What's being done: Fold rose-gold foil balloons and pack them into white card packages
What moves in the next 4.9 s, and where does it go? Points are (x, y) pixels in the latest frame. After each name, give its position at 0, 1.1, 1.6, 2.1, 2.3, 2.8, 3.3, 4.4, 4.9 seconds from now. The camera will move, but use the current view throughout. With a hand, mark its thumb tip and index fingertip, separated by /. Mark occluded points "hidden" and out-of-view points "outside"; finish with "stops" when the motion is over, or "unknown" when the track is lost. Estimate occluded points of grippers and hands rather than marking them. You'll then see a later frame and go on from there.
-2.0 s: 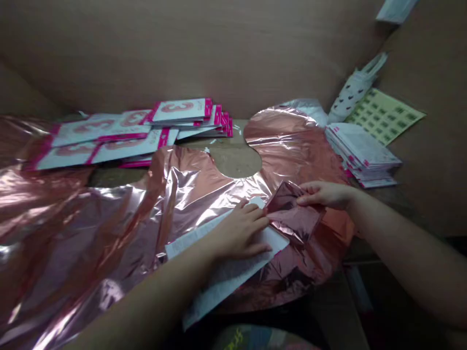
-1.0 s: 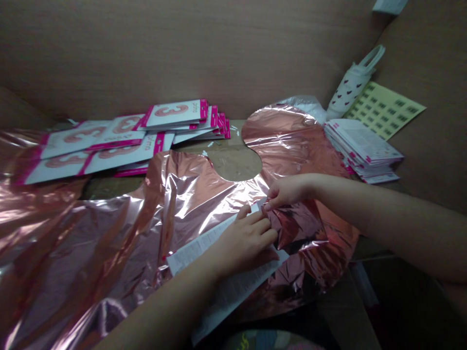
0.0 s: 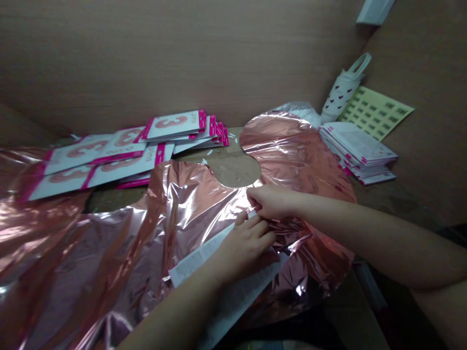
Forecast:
small folded rose-gold foil balloon: (279, 234) (271, 247) hidden hidden hidden hidden hidden hidden hidden
white card package with pink trim: (225, 282) (268, 322) (263, 289) (278, 296) (280, 299) (264, 282) (194, 278) (228, 239) (227, 252)
left hand: (279, 256)/(270, 243) (266, 275)/(258, 247) (254, 259)/(250, 243) (264, 260)/(265, 249) (260, 257)/(264, 251) (248, 251)/(254, 242) (177, 272)/(157, 238) (223, 301)/(235, 278) (206, 326)/(231, 298)
right hand: (260, 210)/(251, 203) (262, 254)/(256, 250) (255, 234)/(250, 234) (264, 240)/(263, 245) (267, 248)/(263, 256) (382, 322)/(353, 304) (261, 262)/(225, 273) (258, 259)/(262, 256) (278, 288)/(262, 269)

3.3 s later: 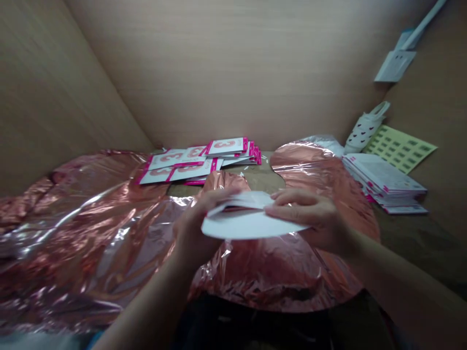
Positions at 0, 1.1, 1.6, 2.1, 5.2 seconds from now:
white card package with pink trim: (252, 218) (257, 234) (256, 242) (260, 243) hidden
left hand: (241, 217)/(240, 193) (248, 276)/(258, 263) (234, 289)/(254, 275) unknown
right hand: (286, 220)/(268, 216) (277, 253)/(281, 251) (293, 277)/(281, 259) (285, 286)/(264, 273) (192, 72)/(196, 84)

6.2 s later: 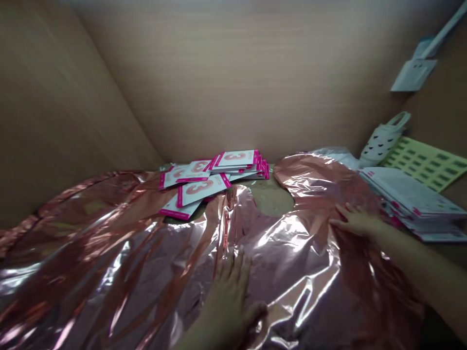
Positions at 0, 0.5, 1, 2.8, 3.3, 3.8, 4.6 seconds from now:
rose-gold number 3 foil balloon: (281, 267) (259, 272) (256, 261) (284, 270) (297, 274) (299, 280) (300, 278)
left hand: (263, 306)/(251, 260) (263, 329)/(253, 277) (264, 332)/(253, 276) (273, 238)/(272, 230) (368, 218)/(364, 216) (339, 270)/(327, 229) (352, 270)/(323, 224)
right hand: (330, 217)/(336, 205) (232, 224)/(229, 225) unknown

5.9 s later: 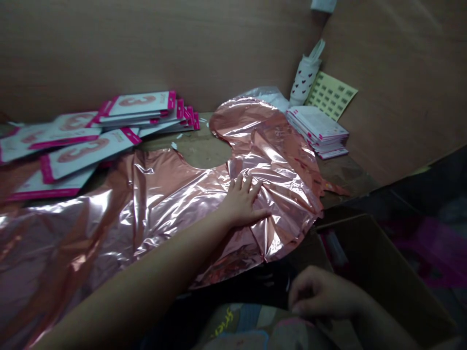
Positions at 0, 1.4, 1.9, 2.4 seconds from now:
rose-gold number 3 foil balloon: (223, 219) (270, 172) (203, 199) (213, 197)
left hand: (271, 213)/(261, 181) (256, 149)/(256, 146) unknown

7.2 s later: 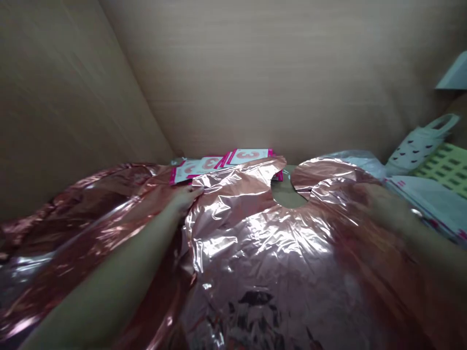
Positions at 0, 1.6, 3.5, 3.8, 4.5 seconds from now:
rose-gold number 3 foil balloon: (266, 243) (241, 254) (274, 252) (268, 261) (268, 273)
left hand: (202, 185)/(204, 186) (188, 284)/(194, 284) unknown
right hand: (351, 201)/(351, 190) (275, 265)/(274, 265) (264, 286)/(263, 288) (258, 292)/(259, 302) unknown

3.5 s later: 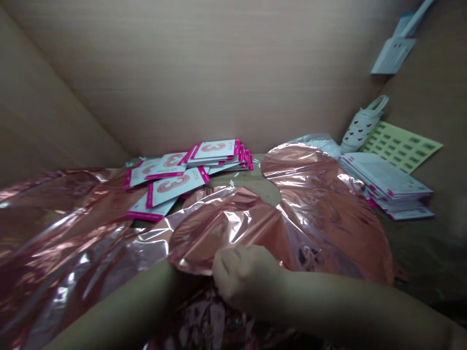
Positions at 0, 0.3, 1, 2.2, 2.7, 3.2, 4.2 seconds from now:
rose-gold number 3 foil balloon: (233, 238) (233, 248) (238, 260) (278, 267) (266, 249) (268, 247) (275, 259)
right hand: (223, 272)/(223, 274) (221, 279)/(222, 288) unknown

